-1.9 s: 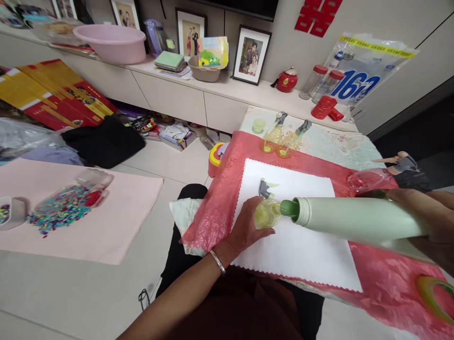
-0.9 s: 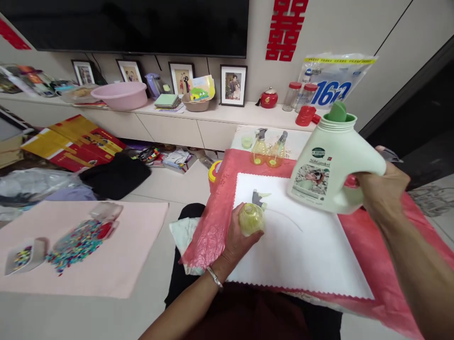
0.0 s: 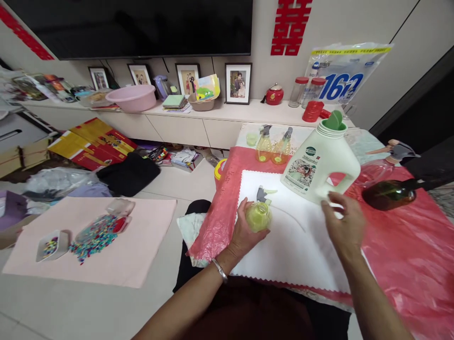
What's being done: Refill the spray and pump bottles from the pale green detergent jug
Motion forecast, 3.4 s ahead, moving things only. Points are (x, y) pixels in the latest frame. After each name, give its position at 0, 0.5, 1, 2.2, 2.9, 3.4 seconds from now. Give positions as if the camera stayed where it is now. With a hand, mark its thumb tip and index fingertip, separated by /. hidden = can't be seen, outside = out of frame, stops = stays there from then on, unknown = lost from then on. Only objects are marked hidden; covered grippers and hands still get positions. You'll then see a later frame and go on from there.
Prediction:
translucent yellow spray bottle: (258, 216) (249, 201) (260, 209) (268, 217) stops
grey trigger spray head with tube: (263, 194) (288, 186) (341, 170) (280, 192) (281, 195) (277, 198)
left hand: (268, 231)/(245, 200) (267, 218)/(228, 179) (270, 224)/(254, 197) (281, 233)/(263, 201) stops
right hand: (323, 201)/(331, 192) (263, 206)/(265, 205) (336, 185)/(330, 180) (275, 202)/(272, 195) (276, 205)/(272, 197) (273, 207)/(269, 200)

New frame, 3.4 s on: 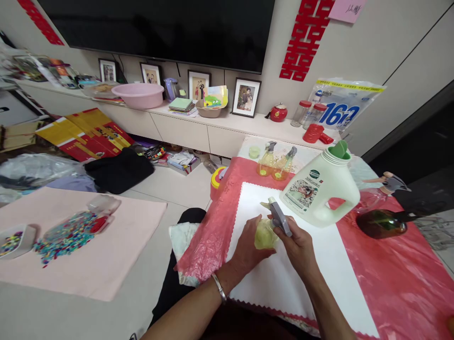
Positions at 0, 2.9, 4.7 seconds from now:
grey trigger spray head with tube: (279, 216) (275, 225) (280, 226)
left hand: (278, 254)/(262, 216) (271, 233)/(273, 226) (272, 233)/(274, 231)

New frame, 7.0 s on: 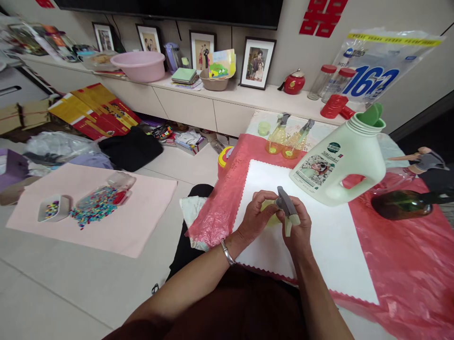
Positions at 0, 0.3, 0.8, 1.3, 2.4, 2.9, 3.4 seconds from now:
translucent yellow spray bottle: (272, 212) (273, 214) (271, 212) (272, 211) (283, 209) (351, 226) (412, 234)
grey trigger spray head with tube: (287, 205) (290, 205) (282, 203) (284, 203) (318, 196) (397, 220) outside
left hand: (279, 203)/(279, 201) (278, 202)/(282, 203) (275, 203)/(277, 200) (275, 204)/(275, 199) (260, 202)/(261, 197) (261, 207)/(261, 198) (264, 211)/(264, 202)
right hand: (278, 209)/(281, 198) (281, 211)/(281, 196) (276, 210)/(279, 198) (277, 209)/(279, 201) (301, 202)/(307, 194) (382, 225)/(389, 219) outside

